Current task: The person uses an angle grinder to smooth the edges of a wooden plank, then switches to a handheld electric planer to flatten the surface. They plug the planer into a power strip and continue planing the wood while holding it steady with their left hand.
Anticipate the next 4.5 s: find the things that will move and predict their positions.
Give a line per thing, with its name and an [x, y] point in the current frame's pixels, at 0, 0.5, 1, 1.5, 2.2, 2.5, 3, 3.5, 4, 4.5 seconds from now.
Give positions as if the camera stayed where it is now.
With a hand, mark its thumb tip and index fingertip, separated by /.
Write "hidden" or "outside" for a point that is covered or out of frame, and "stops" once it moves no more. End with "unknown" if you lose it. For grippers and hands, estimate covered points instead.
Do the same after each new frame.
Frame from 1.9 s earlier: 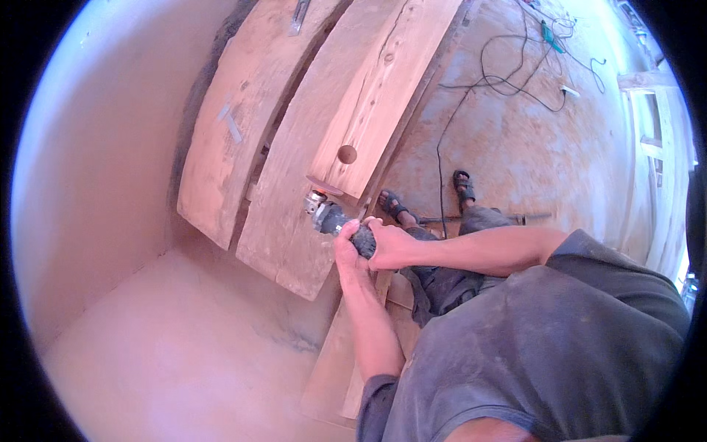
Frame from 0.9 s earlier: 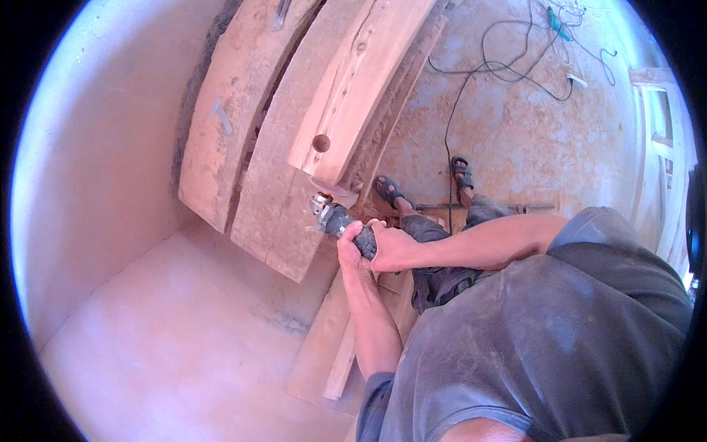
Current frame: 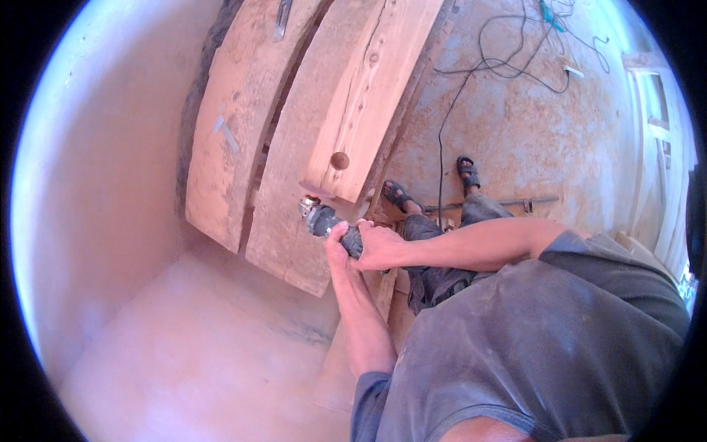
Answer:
angle grinder with orange sanding disc: [329, 225] [330, 228] [354, 236] [361, 242] [330, 225] [327, 224] [356, 237] [365, 247] [346, 231] [331, 224]
left hand: [344, 225]/[359, 221] [345, 227]/[354, 225] [371, 236]/[380, 233] [379, 244]/[384, 244] [346, 223]/[350, 223] [344, 224]/[353, 223] [374, 237]/[376, 235] [384, 249]/[386, 248] [364, 233]/[369, 231] [346, 222]/[356, 222]
right hand: [351, 263]/[366, 225] [349, 267]/[364, 232] [378, 275]/[391, 241] [387, 282]/[397, 248] [350, 267]/[367, 232] [349, 266]/[366, 229] [381, 279]/[394, 244] [389, 288]/[402, 255] [368, 276]/[385, 244] [356, 268]/[370, 234]

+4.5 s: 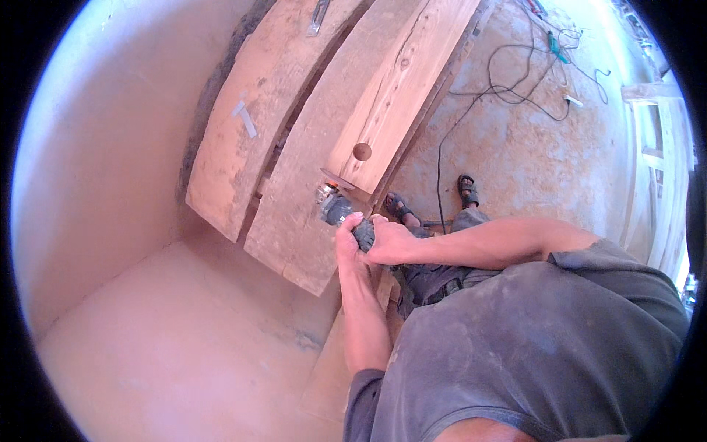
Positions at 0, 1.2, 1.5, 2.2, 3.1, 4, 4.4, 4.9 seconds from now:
angle grinder with orange sanding disc: [344, 214] [353, 219] [339, 209] [393, 272] [336, 273] [332, 257] [350, 258] [365, 255]
left hand: [358, 214]/[367, 216] [371, 218]/[371, 219] [355, 206]/[358, 207] [380, 282]/[396, 253] [339, 275]/[352, 260] [347, 266]/[350, 244] [337, 273]/[355, 242] [346, 272]/[378, 245]
right hand: [365, 258]/[380, 228] [381, 267]/[390, 232] [370, 255]/[377, 224] [433, 300]/[419, 291] [386, 204]/[359, 194] [393, 275]/[385, 259] [398, 292]/[386, 282] [413, 295]/[384, 262]

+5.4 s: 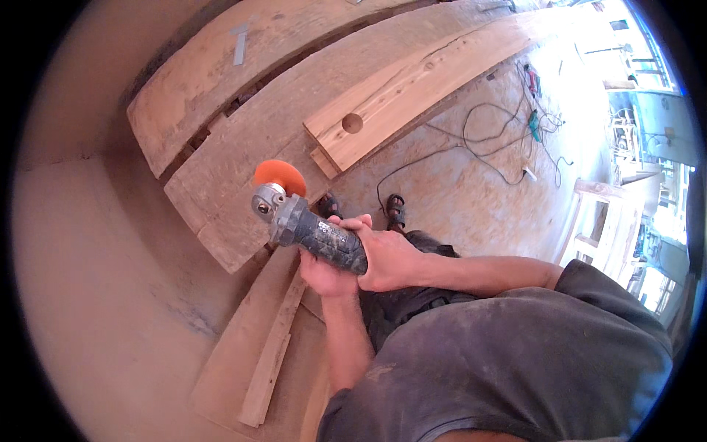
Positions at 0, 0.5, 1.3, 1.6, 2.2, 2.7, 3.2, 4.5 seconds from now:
angle grinder with orange sanding disc: [314, 232] [324, 213] [319, 196] [299, 177] [287, 232] [287, 231] [311, 189] [331, 209]
left hand: [293, 242]/[335, 222] [349, 228]/[348, 217] [339, 207]/[345, 208] [299, 179]/[325, 178] [258, 246]/[297, 213] [258, 240]/[304, 214] [335, 194]/[336, 194] [350, 221]/[360, 220]
right hand: [359, 275]/[350, 228] [356, 268]/[357, 229] [336, 247]/[355, 210] [315, 231]/[333, 194] [345, 294]/[324, 280] [338, 284]/[317, 252] [338, 243]/[346, 199] [351, 259]/[367, 231]

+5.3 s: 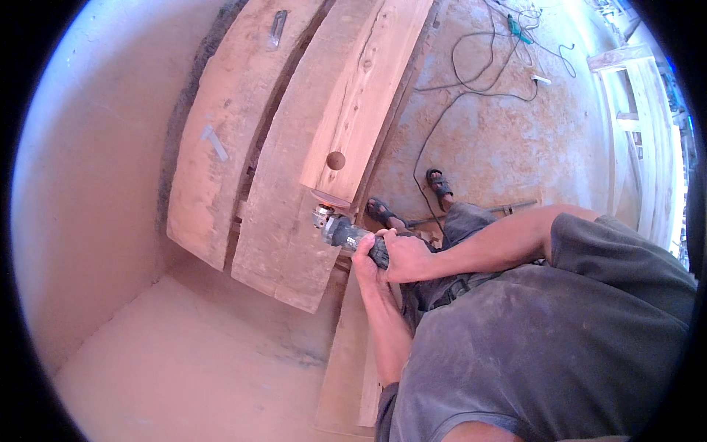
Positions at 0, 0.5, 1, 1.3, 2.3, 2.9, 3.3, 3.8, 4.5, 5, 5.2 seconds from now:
angle grinder with orange sanding disc: [350, 236] [331, 230] [387, 245] [406, 204] [539, 53] [585, 67] [590, 49] outside outside outside outside
left hand: [369, 239]/[383, 232] [351, 232]/[363, 227] [405, 243]/[414, 238] [432, 199]/[437, 194] [413, 63]/[382, 30] [454, 28]/[419, 12] unknown
right hand: [385, 270]/[389, 237] [363, 265]/[368, 232] [422, 280]/[422, 245] [460, 240]/[452, 211] [534, 64]/[533, 66] [587, 82]/[577, 77] [591, 58]/[581, 53] [578, 3]/outside outside unknown

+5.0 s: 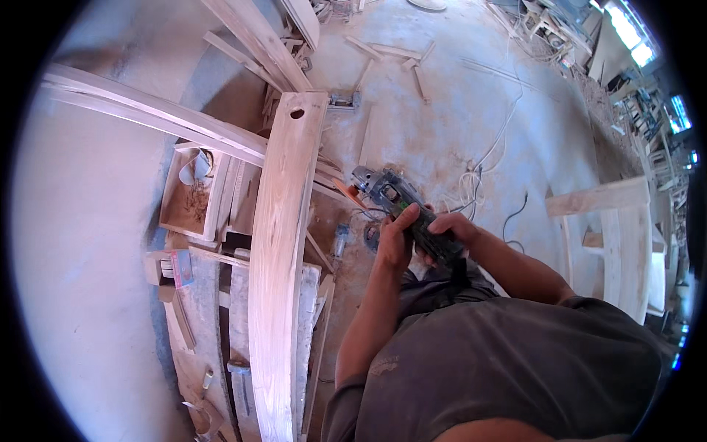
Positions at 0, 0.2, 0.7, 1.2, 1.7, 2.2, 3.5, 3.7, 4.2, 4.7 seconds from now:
angle grinder with orange sanding disc: [407, 208] [390, 168] [368, 84] [337, 86] [348, 91] [358, 94] [369, 98] [343, 93] [368, 91] [374, 71]
left hand: [413, 207]/[421, 204] [406, 164]/[409, 166] [376, 74]/[378, 81] [341, 85]/[347, 87] [358, 87]/[363, 90] [371, 89]/[375, 92] [380, 93]/[381, 96] [355, 88]/[360, 91] [369, 87]/[376, 88] [359, 77]/[373, 69]
right hand: [432, 229]/[411, 229] [413, 207]/[404, 193] [393, 95]/[380, 96] [364, 83]/[353, 89] [380, 87]/[365, 92] [392, 90]/[375, 94] [401, 98]/[386, 100] [375, 93]/[362, 96] [400, 92]/[387, 95] [402, 73]/[387, 80]

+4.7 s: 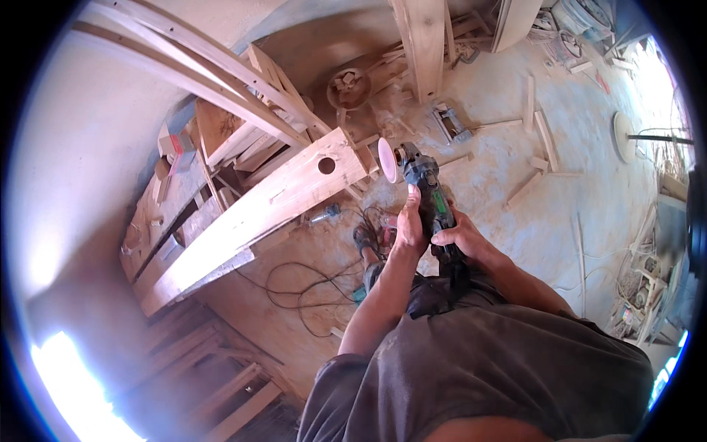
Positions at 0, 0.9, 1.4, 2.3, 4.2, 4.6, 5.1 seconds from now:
angle grinder with orange sanding disc: [431, 197] [430, 207] [413, 207] [397, 251] [334, 285] [304, 287] [300, 325]
left hand: [411, 186]/[439, 188] [414, 185]/[436, 193] [412, 199]/[421, 203] [284, 229]/[259, 201] [258, 275]/[255, 260] [303, 292]/[312, 290] [297, 322]/[304, 328]
right hand: [438, 239]/[430, 216] [435, 247]/[426, 229] [411, 249]/[409, 230] [392, 280]/[388, 268] [318, 304]/[320, 293] [284, 311]/[298, 302] [283, 337]/[287, 327]

